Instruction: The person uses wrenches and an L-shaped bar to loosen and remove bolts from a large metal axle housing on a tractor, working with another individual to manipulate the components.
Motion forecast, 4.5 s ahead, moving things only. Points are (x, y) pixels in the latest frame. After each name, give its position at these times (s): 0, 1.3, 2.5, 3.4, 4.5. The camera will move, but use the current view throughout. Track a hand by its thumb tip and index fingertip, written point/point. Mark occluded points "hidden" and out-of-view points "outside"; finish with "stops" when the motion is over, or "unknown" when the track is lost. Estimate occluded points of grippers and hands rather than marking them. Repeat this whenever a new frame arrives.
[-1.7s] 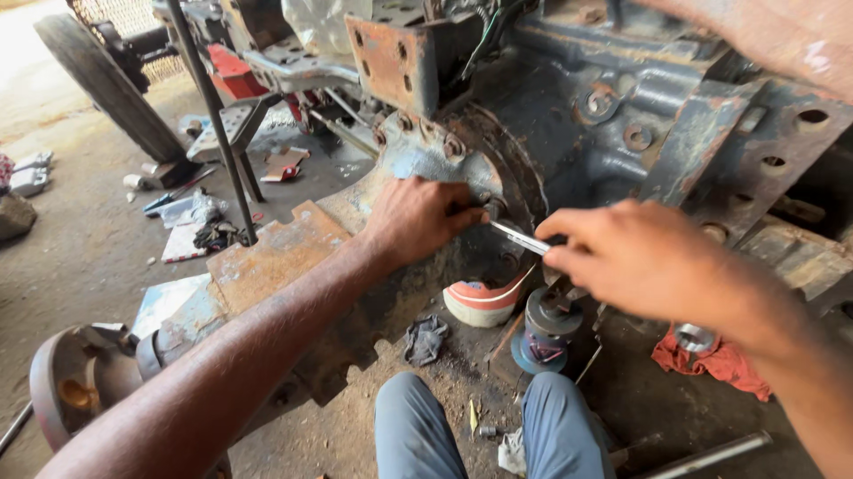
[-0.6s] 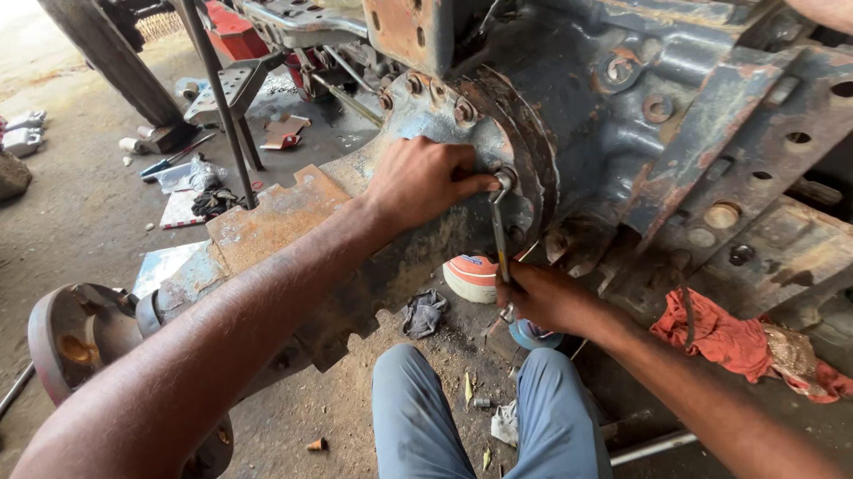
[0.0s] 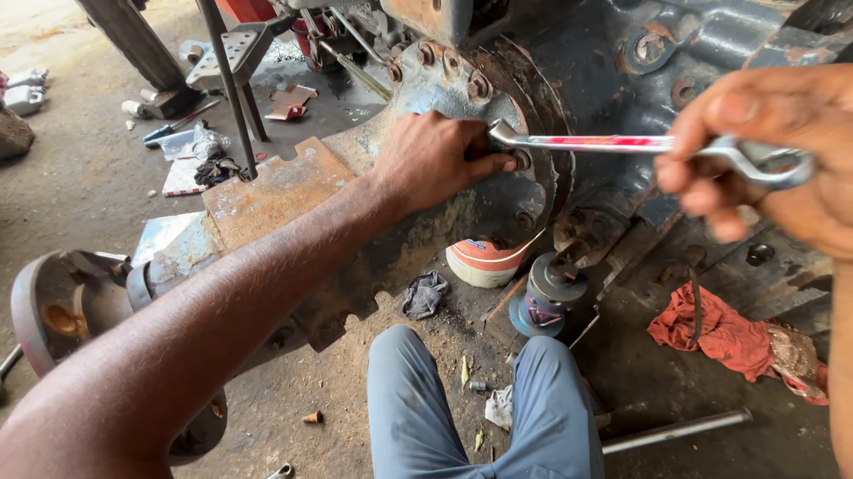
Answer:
offset ring spanner: (640, 144) (502, 57) (495, 219) (496, 218) (517, 231)
left hand: (511, 167)/(488, 153) (511, 178)/(481, 161) (509, 163)/(479, 151) (505, 157)/(470, 146) (501, 158)/(471, 146)
right hand: (746, 105)/(699, 156) outside (495, 257)/(494, 252) (494, 256)/(492, 249) (528, 282)/(533, 278)

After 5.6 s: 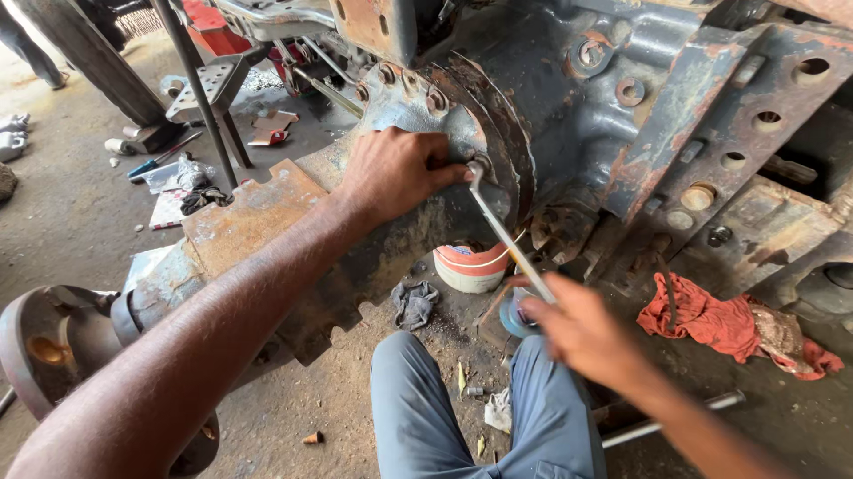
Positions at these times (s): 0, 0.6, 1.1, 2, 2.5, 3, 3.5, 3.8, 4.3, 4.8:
offset ring spanner: (517, 253) (519, 256) (516, 264) (521, 294) (521, 289) (521, 298) (506, 322) (504, 325) (503, 328) (476, 306)
left hand: (475, 176)/(442, 167) (475, 178)/(451, 174) (479, 176)/(463, 177) (480, 219)/(454, 202) (478, 193)/(466, 190) (476, 203)/(459, 201) (482, 206)/(464, 201) (480, 212)/(463, 206) (489, 214)/(476, 208) (485, 204)/(469, 200)
right hand: (527, 302)/(514, 288) (538, 321)/(526, 321) (527, 309)/(518, 308) (536, 331)/(525, 315) (525, 328)/(533, 348) (530, 339)/(526, 339) (516, 351)/(510, 357) (505, 348)/(506, 361) (500, 339)/(502, 344) (484, 327)/(491, 330)

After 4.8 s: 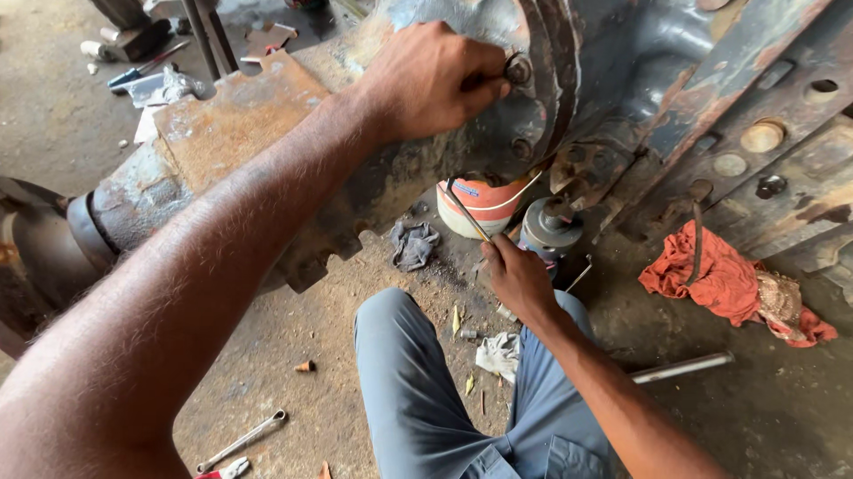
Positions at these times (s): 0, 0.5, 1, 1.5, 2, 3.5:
offset ring spanner: (477, 228) (476, 223) (473, 229) (467, 223) (471, 210) (483, 208)
left hand: (502, 88)/(482, 84) (501, 79)/(476, 79) (513, 85)/(494, 85) (517, 91)/(502, 83) (453, 180)/(458, 180) (421, 176)/(427, 172)
right hand: (486, 249)/(493, 253) (476, 239)/(488, 261) (467, 241)/(474, 261) (463, 230)/(467, 244) (469, 237)/(464, 236) (480, 221)/(486, 222)

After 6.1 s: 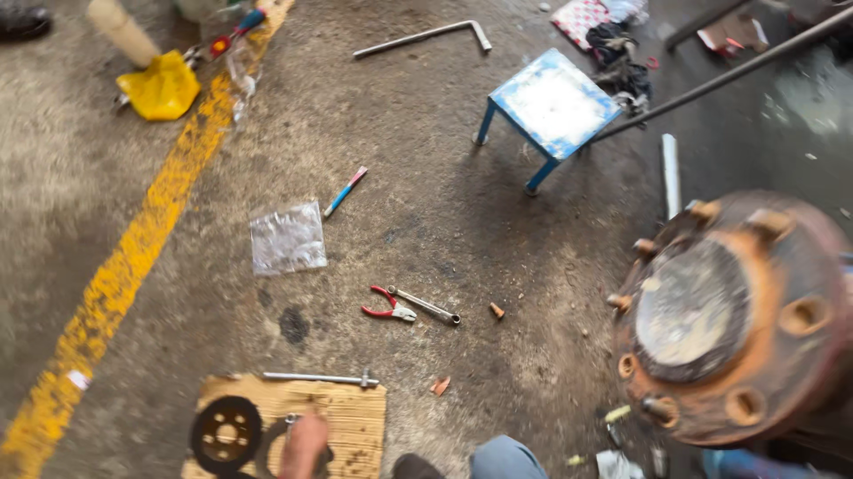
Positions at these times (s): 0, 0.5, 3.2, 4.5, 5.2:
L-shaped socket bar: (426, 35) (426, 35) hidden (707, 208) outside
left hand: (333, 408)/(323, 406) (475, 333)/(475, 326) outside unknown
right hand: (814, 335)/(842, 308) outside outside outside/(816, 297) unknown

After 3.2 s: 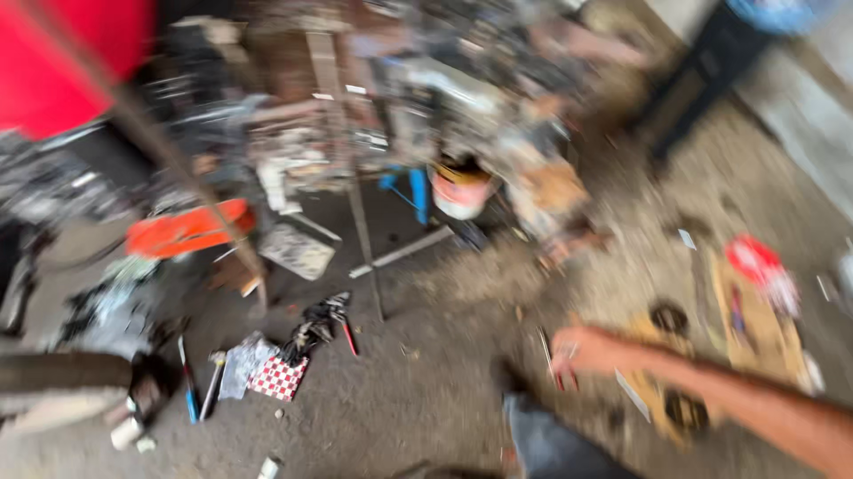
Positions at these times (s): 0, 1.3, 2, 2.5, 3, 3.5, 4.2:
L-shaped socket bar: hidden (558, 356) (641, 276) (639, 212) (635, 190) (648, 183) (655, 186)
left hand: (254, 439)/(271, 448) (613, 263)/(617, 282) (596, 201)/(586, 198) (591, 154)/(585, 155) (583, 130)/(574, 130) (576, 128)/(578, 133) (621, 135)/(616, 137)
right hand: (555, 378)/(561, 369) (610, 348)/(592, 345) (708, 248)/(706, 246) (693, 153)/(686, 154) (682, 126)/(666, 127) (693, 123)/(669, 126) (681, 143)/(680, 141)

